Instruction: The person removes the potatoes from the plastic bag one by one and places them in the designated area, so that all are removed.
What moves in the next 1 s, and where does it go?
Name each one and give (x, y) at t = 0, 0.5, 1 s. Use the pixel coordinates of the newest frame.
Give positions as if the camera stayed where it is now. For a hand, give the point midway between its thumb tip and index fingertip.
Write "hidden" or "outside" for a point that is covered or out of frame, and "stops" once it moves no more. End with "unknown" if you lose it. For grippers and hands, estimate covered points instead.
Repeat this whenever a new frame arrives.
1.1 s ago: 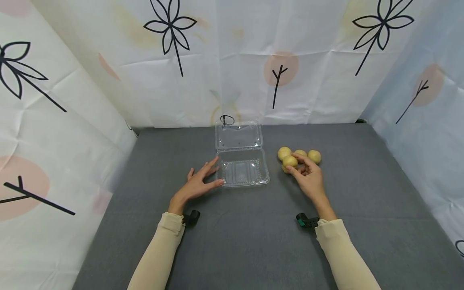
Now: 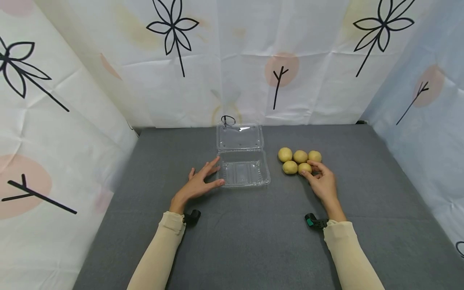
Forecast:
left hand: (220, 169) (218, 167) (215, 160)

